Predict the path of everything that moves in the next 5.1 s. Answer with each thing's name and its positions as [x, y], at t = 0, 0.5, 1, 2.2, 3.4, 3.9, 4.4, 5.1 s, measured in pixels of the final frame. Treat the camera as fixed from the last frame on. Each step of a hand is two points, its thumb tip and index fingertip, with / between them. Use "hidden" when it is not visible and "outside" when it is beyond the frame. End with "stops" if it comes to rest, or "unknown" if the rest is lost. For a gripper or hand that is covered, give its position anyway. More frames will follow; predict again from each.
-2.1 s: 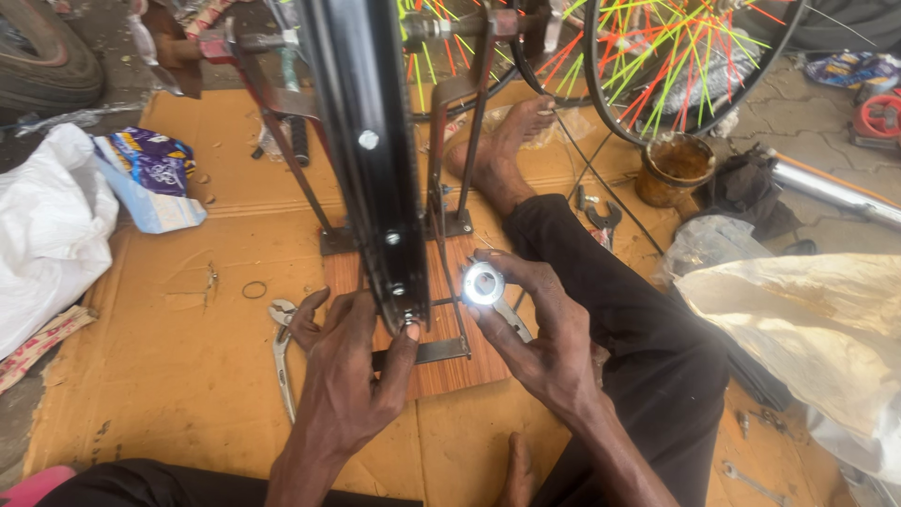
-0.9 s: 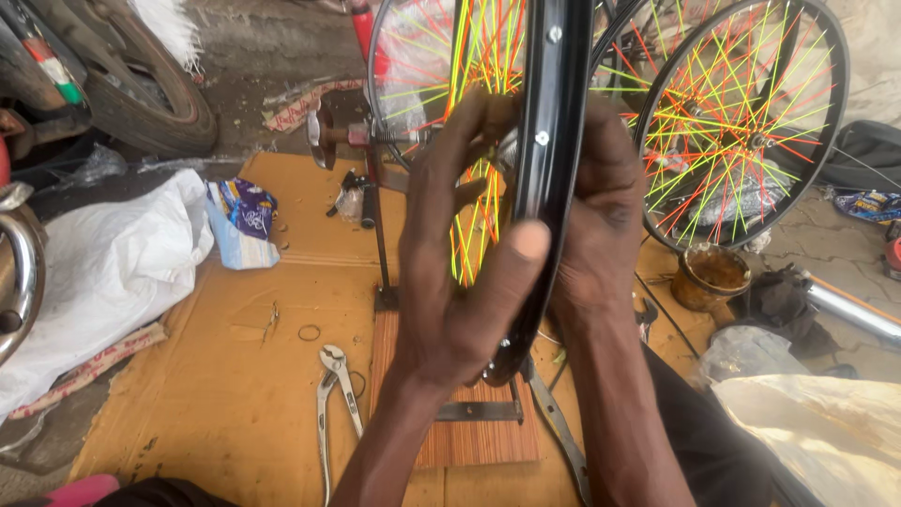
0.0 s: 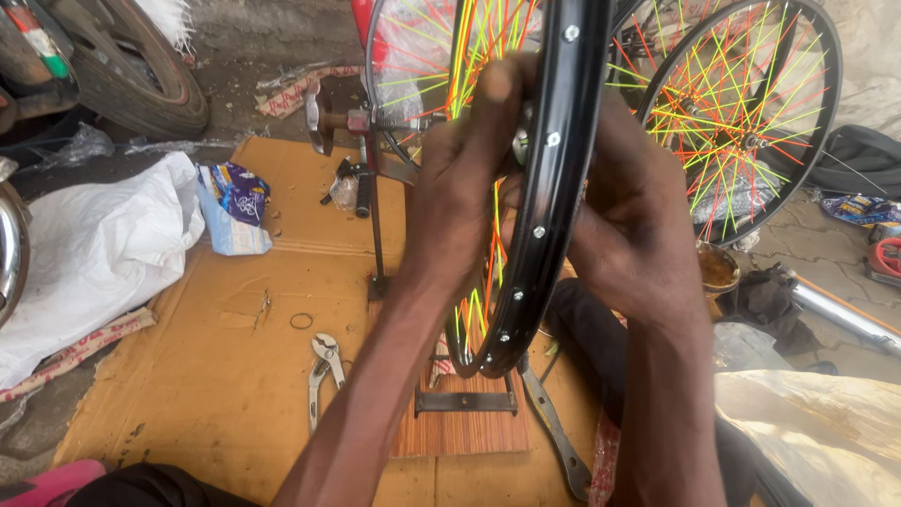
round silver spoke wrench: [521, 142] [511, 135] hidden hidden [597, 169] [555, 171] [510, 173] [510, 197]
left hand: [486, 96]/[546, 142] [516, 304]/[502, 249] [546, 191]/[516, 111] [520, 79]/[534, 173] [528, 321]/[466, 213] [578, 254]/[507, 125] [549, 228]/[503, 138] [471, 184]/[520, 179]
right hand: [516, 194]/[535, 104] [499, 158]/[515, 108] [534, 172]/[536, 149] [536, 178]/[553, 174] [583, 181]/[584, 145] [572, 166]/[540, 148] [533, 202]/[555, 155] [508, 226]/[536, 173]

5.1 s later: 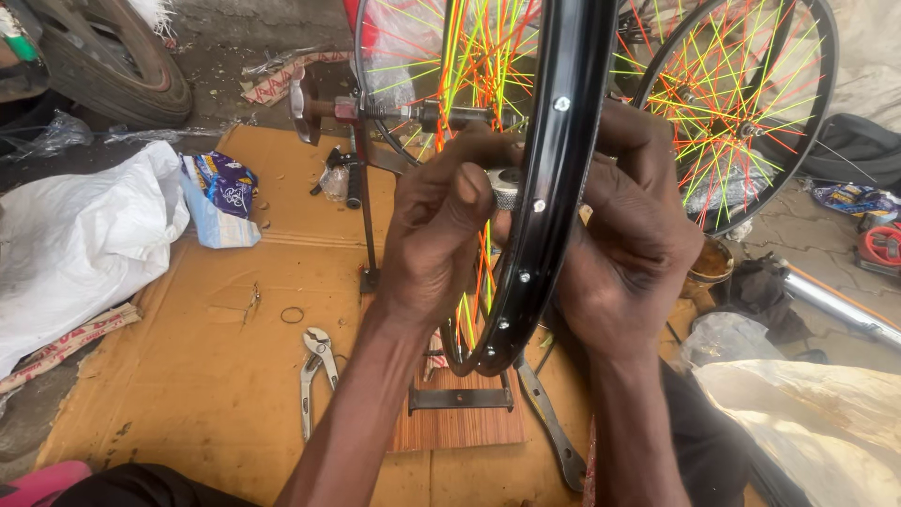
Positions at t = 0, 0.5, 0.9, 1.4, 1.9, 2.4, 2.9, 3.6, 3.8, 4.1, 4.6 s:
black bicycle wheel with neon yellow and orange spokes: [535, 158] [532, 157] [537, 146] [516, 174] [477, 200] [477, 200] [469, 202] [472, 201] [468, 200] stops
round silver spoke wrench: [505, 187] [497, 194] [545, 211] [589, 227] [559, 349] [534, 360] [531, 366] [525, 370] stops
left hand: [465, 174]/[516, 169] [398, 138]/[512, 157] [545, 126]/[521, 48] [562, 152]/[538, 76] [388, 327]/[411, 310] [432, 366]/[426, 313] [467, 372]/[444, 358] [458, 377]/[435, 348] [462, 378]/[438, 355] [455, 374]/[453, 359] [450, 368]/[447, 353]
right hand: [504, 218]/[533, 162] [461, 219]/[535, 169] [536, 228]/[545, 214] [586, 236]/[587, 211] [557, 358]/[557, 328] [530, 369]/[528, 346] [522, 373]/[521, 353] [515, 379]/[516, 357] [514, 379]/[516, 359] stops

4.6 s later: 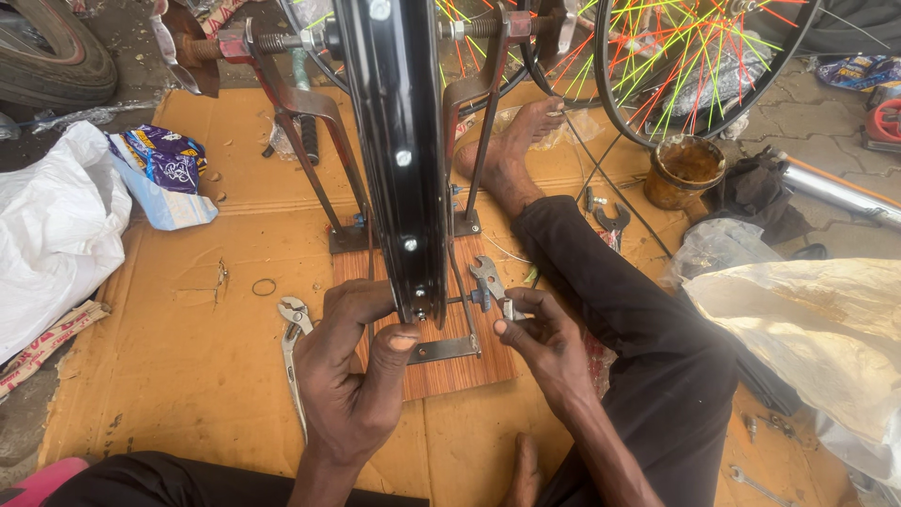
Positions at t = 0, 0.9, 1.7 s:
black bicycle wheel with neon yellow and orange spokes: [397, 138] [413, 111] [461, 50]
round silver spoke wrench: [510, 310] [474, 252] [422, 23]
left hand: [412, 324]/[412, 308] [431, 316]/[421, 286] [438, 41]/outside
right hand: [498, 324]/[507, 297] [461, 287]/[477, 219] [410, 20]/outside

